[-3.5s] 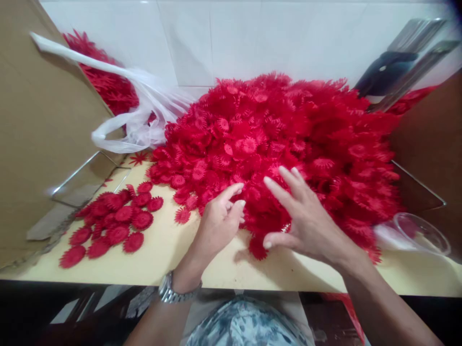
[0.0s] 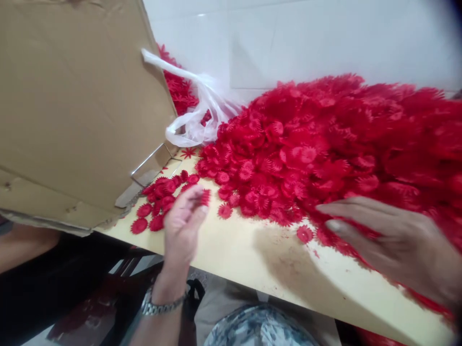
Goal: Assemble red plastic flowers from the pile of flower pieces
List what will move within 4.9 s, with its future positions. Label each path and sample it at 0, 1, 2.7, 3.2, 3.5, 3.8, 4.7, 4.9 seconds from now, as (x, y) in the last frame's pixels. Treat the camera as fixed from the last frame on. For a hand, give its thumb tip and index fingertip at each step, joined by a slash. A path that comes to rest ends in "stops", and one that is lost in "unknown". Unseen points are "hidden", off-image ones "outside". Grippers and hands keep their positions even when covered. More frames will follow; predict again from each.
stacked red plastic flower: hidden outside hidden hidden hidden (345, 243) hidden hidden
left hand: (206, 206)/(201, 188) (294, 247)/(293, 243) (286, 246)/(288, 258) (294, 244)/(294, 259) (299, 242)/(301, 249) (319, 230)/(336, 227) (278, 214)/(279, 251) (305, 220)/(303, 206)
right hand: (332, 225)/(317, 211) outside unknown

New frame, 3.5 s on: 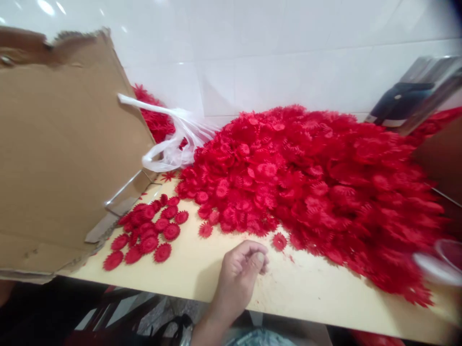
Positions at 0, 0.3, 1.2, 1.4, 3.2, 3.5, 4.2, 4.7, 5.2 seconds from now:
stacked red plastic flower: hidden (306, 246) hidden hidden hidden hidden hidden (288, 261) (273, 256)
left hand: (267, 252)/(271, 258) (282, 238)/(297, 233) (248, 228)/(253, 264) (270, 230)/(271, 217) unknown

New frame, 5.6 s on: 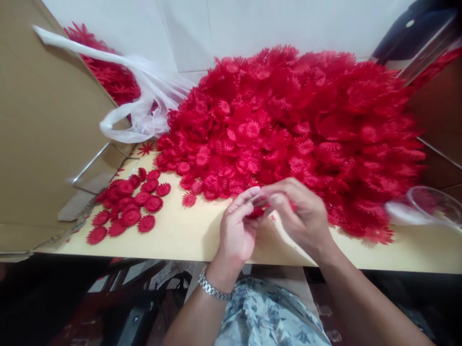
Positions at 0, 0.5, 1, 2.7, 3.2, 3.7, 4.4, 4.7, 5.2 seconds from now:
stacked red plastic flower: (257, 210) (253, 230) hidden hidden hidden hidden hidden (243, 221) (247, 215)
left hand: (256, 204)/(258, 189) (224, 196)/(231, 168) (235, 190)/(245, 165) unknown
right hand: (269, 193)/(257, 192) (256, 226)/(245, 184) (258, 215)/(250, 168) (276, 189)/(260, 147) (279, 195)/(261, 143) (271, 180)/(267, 134) (262, 182)/(256, 140) (269, 185)/(259, 179) (254, 213)/(254, 217)

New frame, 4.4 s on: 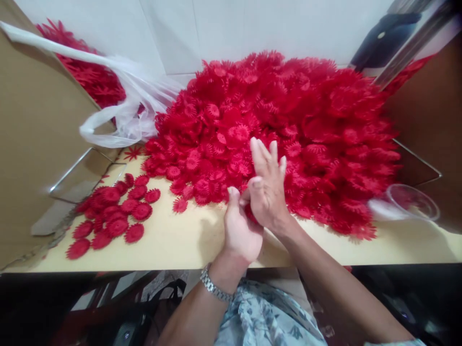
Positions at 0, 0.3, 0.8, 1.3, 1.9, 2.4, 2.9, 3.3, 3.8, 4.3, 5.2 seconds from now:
stacked red plastic flower: hidden (236, 227) (240, 220) (235, 235) (239, 243) (229, 238) (235, 243) (226, 237) (227, 243) (236, 257) (228, 241)
left hand: (232, 185)/(261, 179) (224, 196)/(246, 194) (247, 219)/(250, 207) (242, 226)/(244, 226) (244, 221)/(245, 242) (239, 226)/(239, 232) (231, 221)/(240, 245) (234, 230)/(236, 228) (235, 232)/(234, 246) (235, 230)/(234, 258) (233, 223)/(235, 236)
right hand: (252, 188)/(246, 145) (260, 189)/(250, 184) (247, 218)/(247, 222) (256, 216)/(251, 220) (243, 235)/(241, 231) (256, 209)/(246, 197) (239, 227)/(242, 238) (258, 194)/(258, 183) (245, 225)/(242, 226) (234, 245)/(239, 246) (248, 224)/(241, 225)

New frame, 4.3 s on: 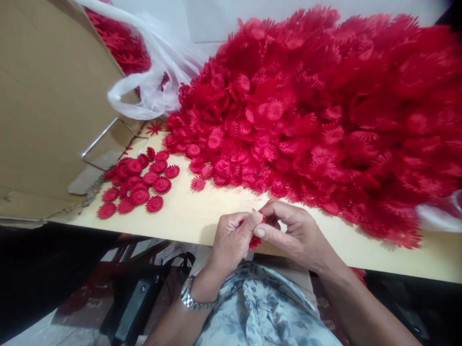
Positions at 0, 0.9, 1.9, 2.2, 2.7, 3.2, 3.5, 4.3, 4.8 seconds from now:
stacked red plastic flower: (255, 238) (248, 221) (246, 208) (227, 204) (246, 204) (244, 214) (242, 218) (252, 225) (255, 224)
left hand: (257, 211)/(252, 239) (256, 205)/(255, 218) (248, 203)/(246, 194) (230, 198)/(228, 189) (242, 204)/(245, 192) (244, 217)/(256, 205) (249, 211)/(251, 214) (249, 207)/(263, 215) (253, 207)/(267, 223)
right hand: (255, 226)/(259, 228) (272, 208)/(263, 208) (265, 215)/(259, 223) (279, 221)/(273, 228) (252, 212)/(247, 212) (256, 214)/(256, 219) (261, 216)/(259, 221) (256, 220)/(258, 217) (252, 218)/(256, 219)

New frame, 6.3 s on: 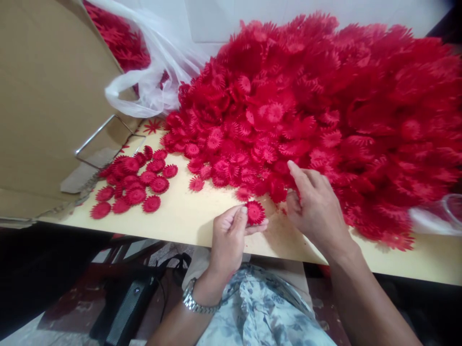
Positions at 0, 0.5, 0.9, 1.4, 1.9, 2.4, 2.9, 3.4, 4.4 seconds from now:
stacked red plastic flower: (254, 213) (252, 217) (254, 215) (253, 218) (255, 222) (250, 219) (254, 225) (248, 222) (248, 219)
left hand: (251, 207)/(250, 225) (248, 209)/(248, 227) (250, 210)/(257, 227) (245, 211)/(252, 225) (252, 216)/(264, 221) (246, 215)/(251, 231) (250, 216)/(263, 219) (243, 215)/(251, 229) (248, 212)/(251, 210)
right hand: (291, 191)/(285, 165) (284, 188)/(283, 197) (249, 218)/(254, 212) (286, 194)/(273, 189) (253, 217)/(255, 218) (288, 188)/(280, 176) (258, 216)/(252, 223) (276, 196)/(271, 182) (283, 189)/(275, 173)

